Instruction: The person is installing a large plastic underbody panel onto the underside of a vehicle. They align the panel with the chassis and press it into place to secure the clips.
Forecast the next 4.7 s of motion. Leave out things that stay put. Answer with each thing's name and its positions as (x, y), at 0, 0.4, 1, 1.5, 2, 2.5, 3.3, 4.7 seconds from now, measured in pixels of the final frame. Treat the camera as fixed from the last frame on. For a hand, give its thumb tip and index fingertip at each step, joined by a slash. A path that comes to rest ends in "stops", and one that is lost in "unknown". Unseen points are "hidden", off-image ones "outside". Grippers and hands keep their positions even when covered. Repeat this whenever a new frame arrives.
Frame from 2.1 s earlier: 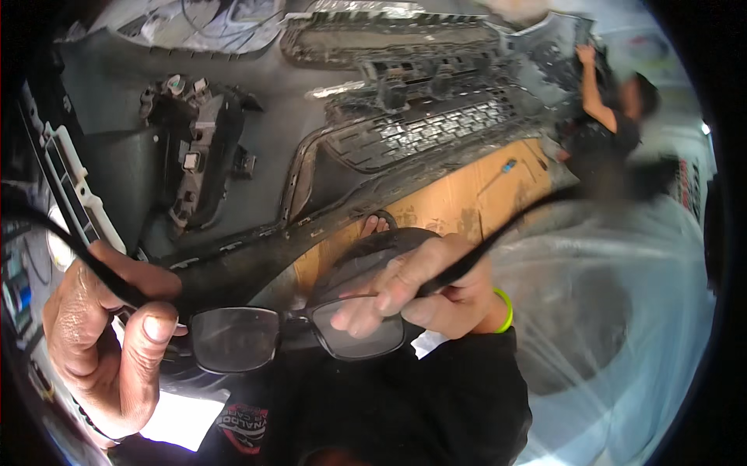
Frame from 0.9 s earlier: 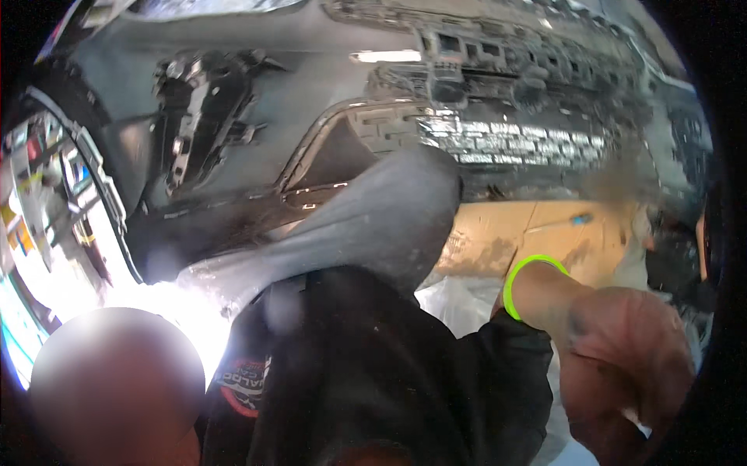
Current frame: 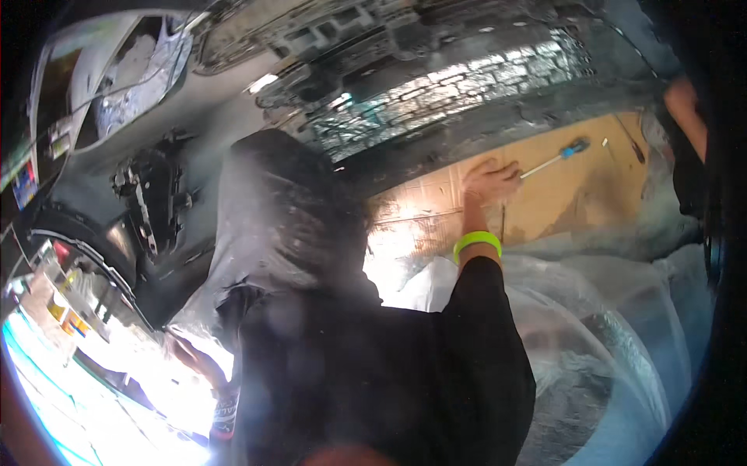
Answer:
left hand: (179, 338)/(173, 334) (230, 330)/(229, 330) (230, 335)/(233, 338) (153, 324)/(161, 328) (218, 132)/(228, 113) (360, 117)/(370, 103) (394, 129)/(396, 113) (397, 184)/(401, 156)
right hand: (494, 159)/(518, 165) (481, 157)/(511, 163) (481, 162)/(512, 168) (480, 160)/(512, 166) (483, 154)/(513, 161) (490, 160)/(507, 163) (476, 131)/(472, 125) (502, 168)/(477, 148)

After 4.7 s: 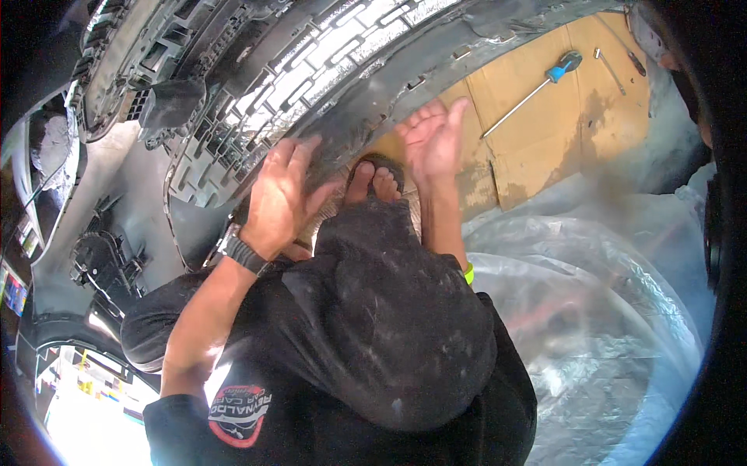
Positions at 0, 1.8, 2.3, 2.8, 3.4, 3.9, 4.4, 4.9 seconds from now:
left hand: (328, 177)/(320, 141) (318, 185)/(319, 158) (319, 184)/(320, 158) (318, 186)/(317, 159) (317, 189)/(318, 159) (317, 187)/(319, 158) (307, 215)/(309, 178) (214, 300)/(199, 229)
right hand: (473, 110)/(429, 92) (469, 50)/(430, 21) (487, 57)/(446, 20) (450, 83)/(404, 53) (474, 66)/(435, 29) (445, 84)/(397, 54) (475, 68)/(428, 40) (435, 63)/(415, 64)

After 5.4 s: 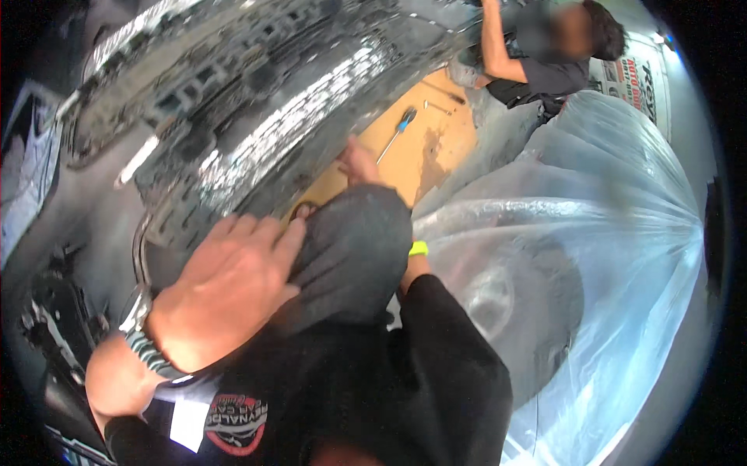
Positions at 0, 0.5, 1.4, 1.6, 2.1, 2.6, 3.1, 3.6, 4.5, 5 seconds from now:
long black plastic grille bracket: (259, 79) (259, 79) (259, 79) (259, 79) (265, 79) (264, 76) (261, 79) (281, 28) (261, 38) (275, 44)
left hand: (287, 294)/(293, 229) (277, 319)/(280, 265) (196, 242)/(183, 197) (161, 210)/(141, 186) (137, 179)/(138, 191) (132, 182)/(138, 189) (138, 183)/(142, 188) (139, 130)/(140, 139) (128, 138)/(128, 144) (132, 148)/(154, 133)
right hand: (342, 139)/(336, 144) (332, 166)/(319, 173) (324, 178)/(321, 194) (340, 109)/(341, 125) (254, 77)/(261, 38) (234, 96)/(253, 57) (242, 93)/(259, 66) (256, 44)/(281, 21) (238, 57)/(264, 33) (251, 70)/(273, 36)

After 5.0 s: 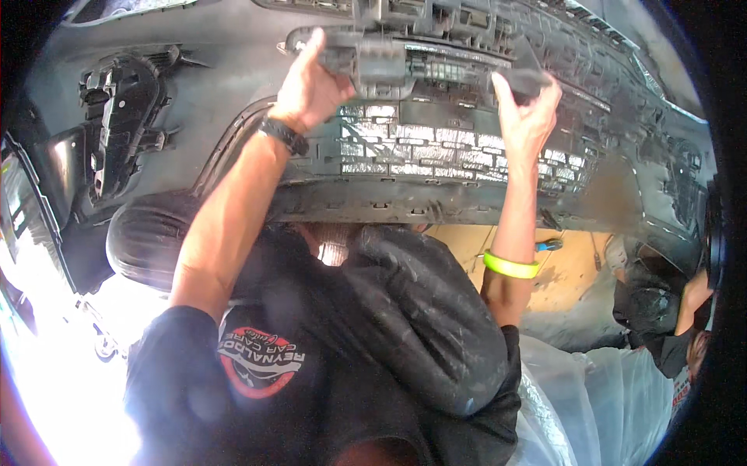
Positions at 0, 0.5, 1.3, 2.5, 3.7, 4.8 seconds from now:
long black plastic grille bracket: (522, 72) (550, 68) (545, 64) (492, 71) (455, 44) (446, 56)
left hand: (322, 30)/(354, 37) (306, 27)/(366, 41) (374, 79)/(360, 75) (317, 61)/(317, 65) (269, 53)/(272, 52) (265, 54)/(264, 50)
right hand: (492, 78)/(535, 71) (514, 63)/(559, 65) (508, 57)/(557, 55) (473, 73)/(510, 62) (428, 51)/(474, 35) (563, 80)/(599, 91)

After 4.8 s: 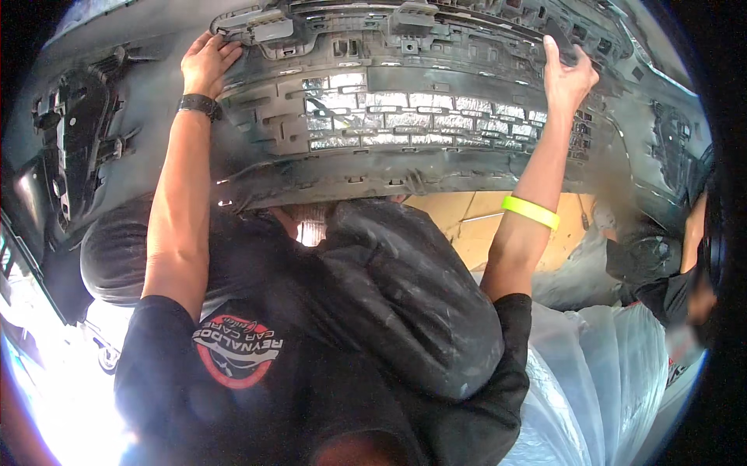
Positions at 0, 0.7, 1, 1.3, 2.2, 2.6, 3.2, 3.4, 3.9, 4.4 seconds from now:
long black plastic grille bracket: (414, 16) (416, 19) (417, 19) (419, 20) (430, 9) (429, 14) (427, 17) (427, 20) (435, 18) (436, 25)
left hand: (218, 37)/(217, 33) (222, 43)/(222, 37) (220, 40)/(219, 35) (224, 40)/(221, 34) (215, 17)/(222, 8) (233, 27)/(231, 24) (244, 33)/(230, 33) (275, 47)/(258, 42) stops
right hand: (545, 40)/(583, 52) (558, 42)/(577, 49) (558, 44)/(579, 51) (561, 44)/(582, 50) (563, 44)/(583, 50) (571, 46)/(593, 53) (566, 45)/(586, 55) (568, 47)/(590, 57) (576, 49)/(596, 55) (571, 61)/(591, 65)

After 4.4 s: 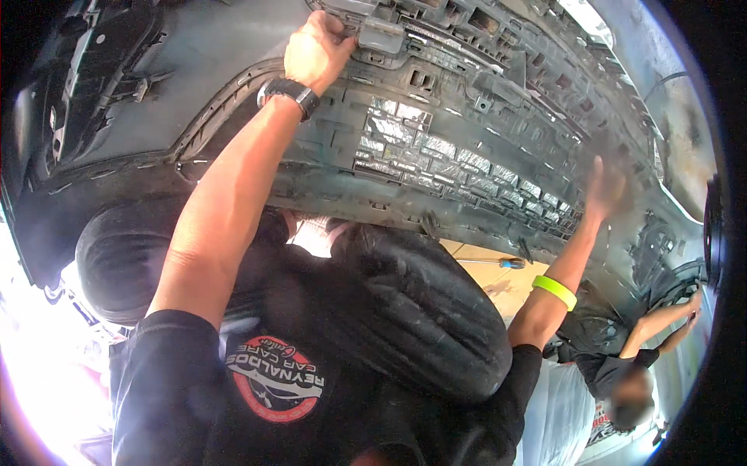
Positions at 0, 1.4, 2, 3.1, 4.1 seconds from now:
left hand: (351, 40)/(333, 29) (355, 48)/(331, 26) (339, 60)/(335, 31) (374, 45)/(365, 18) outside
right hand: (595, 157)/(609, 165) (395, 68)/(425, 66) (386, 68)/(418, 61) (399, 53)/(417, 17) (423, 39)/(439, 30)

